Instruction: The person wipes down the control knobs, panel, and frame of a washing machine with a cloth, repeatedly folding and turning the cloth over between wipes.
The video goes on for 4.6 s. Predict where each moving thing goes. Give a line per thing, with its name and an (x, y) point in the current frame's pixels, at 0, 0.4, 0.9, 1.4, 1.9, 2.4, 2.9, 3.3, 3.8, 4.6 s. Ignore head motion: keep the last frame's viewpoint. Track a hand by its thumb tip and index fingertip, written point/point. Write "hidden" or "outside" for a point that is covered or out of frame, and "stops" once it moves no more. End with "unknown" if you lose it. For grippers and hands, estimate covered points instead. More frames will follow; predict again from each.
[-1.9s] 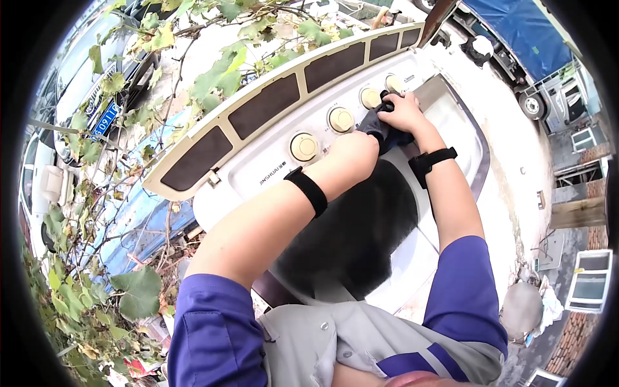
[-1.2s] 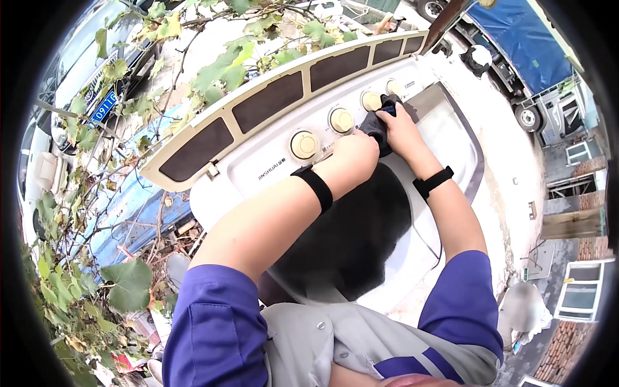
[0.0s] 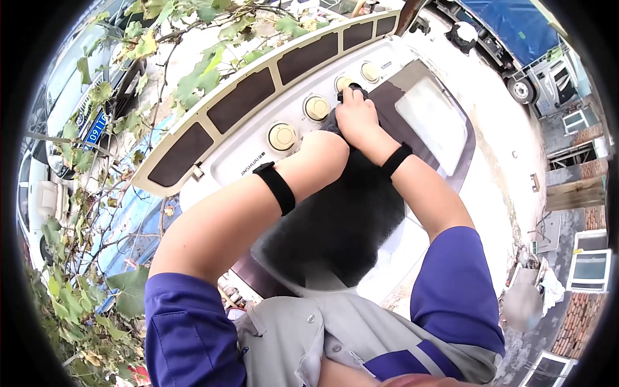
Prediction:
dark grey and blue cloth: (339, 118) (357, 105) (335, 122) (327, 143) (309, 154) (291, 132) (293, 156) (289, 169) (308, 136) (319, 131)
left hand: (329, 163)/(327, 162) (344, 133)/(342, 128) (321, 169)/(321, 170) (296, 193)/(311, 170) (282, 194)/(282, 192) (272, 199)/(280, 186) (279, 212)/(278, 191) (261, 219)/(269, 197) (291, 166)/(293, 165) (302, 170)/(304, 165)
right hand: (345, 114)/(347, 112) (365, 97)/(365, 96) (342, 118)/(344, 116) (342, 128)/(340, 120) (319, 137)/(321, 131) (313, 115)/(301, 88) (304, 130)/(302, 124) (304, 146)/(304, 138) (321, 127)/(318, 122) (331, 119)/(320, 103)

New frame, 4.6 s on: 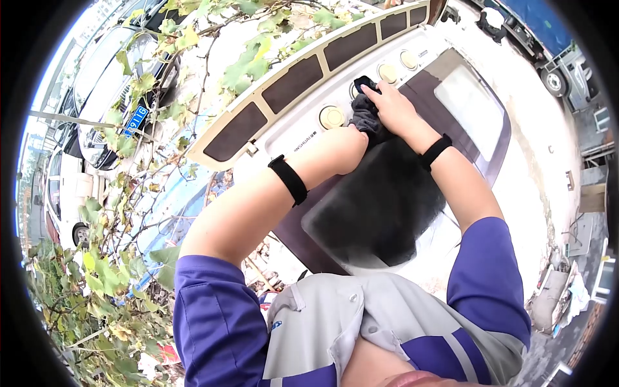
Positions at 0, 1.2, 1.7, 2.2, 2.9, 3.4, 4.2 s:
dark grey and blue cloth: (366, 113) (370, 120) (368, 103) (360, 118) (379, 117) (333, 150) (243, 224)
left hand: (351, 148)/(353, 144) (352, 150)/(355, 137) (356, 147)/(361, 130) (348, 154)/(350, 142) (365, 153)/(366, 134) (311, 180)/(316, 170) (236, 253)/(217, 239)
right hand: (376, 103)/(365, 88) (377, 116)/(372, 100) (376, 82)/(370, 73) (371, 110)/(374, 101) (385, 98)/(384, 98) (347, 131)/(350, 129) (267, 218)/(257, 201)

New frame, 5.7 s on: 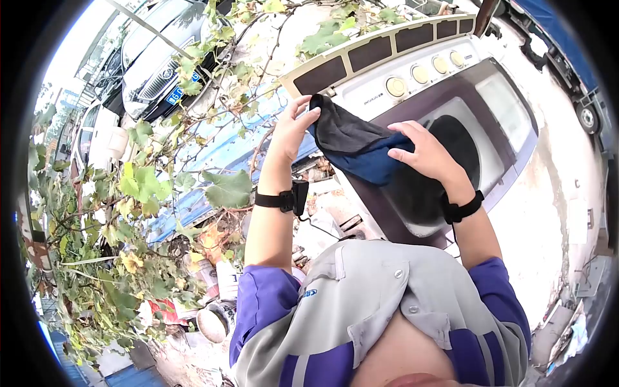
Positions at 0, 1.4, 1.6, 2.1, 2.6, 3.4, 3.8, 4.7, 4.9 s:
dark grey and blue cloth: (356, 141) (377, 142) (366, 140) (287, 174) (391, 142) (355, 119) (390, 116) (381, 86) (375, 93)
left hand: (313, 107)/(311, 98) (375, 162)/(368, 125) (363, 163)/(362, 144) (271, 172)/(263, 167) (392, 161)/(395, 140) (338, 135)/(334, 110) (367, 150)/(376, 118) (369, 114)/(382, 104) (364, 119)/(377, 110)
right hand: (393, 152)/(393, 130) (420, 172)/(421, 141) (395, 165)/(396, 140) (304, 161)/(305, 156) (419, 152)/(415, 136) (380, 117)/(378, 105) (406, 130)/(408, 117) (397, 85)/(399, 75) (390, 86)/(389, 80)

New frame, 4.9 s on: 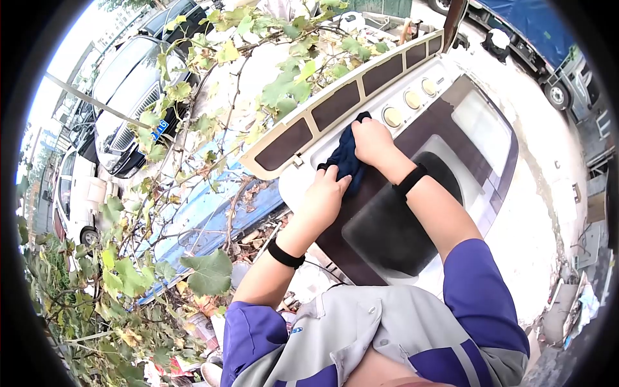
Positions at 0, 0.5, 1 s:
dark grey and blue cloth: (346, 155) (329, 145) (319, 197)
left hand: (338, 191)/(351, 177) (329, 186)/(334, 176) (310, 234)/(329, 220)
right hand: (362, 140)/(360, 133) (350, 132)/(340, 117) (325, 176)/(314, 171)

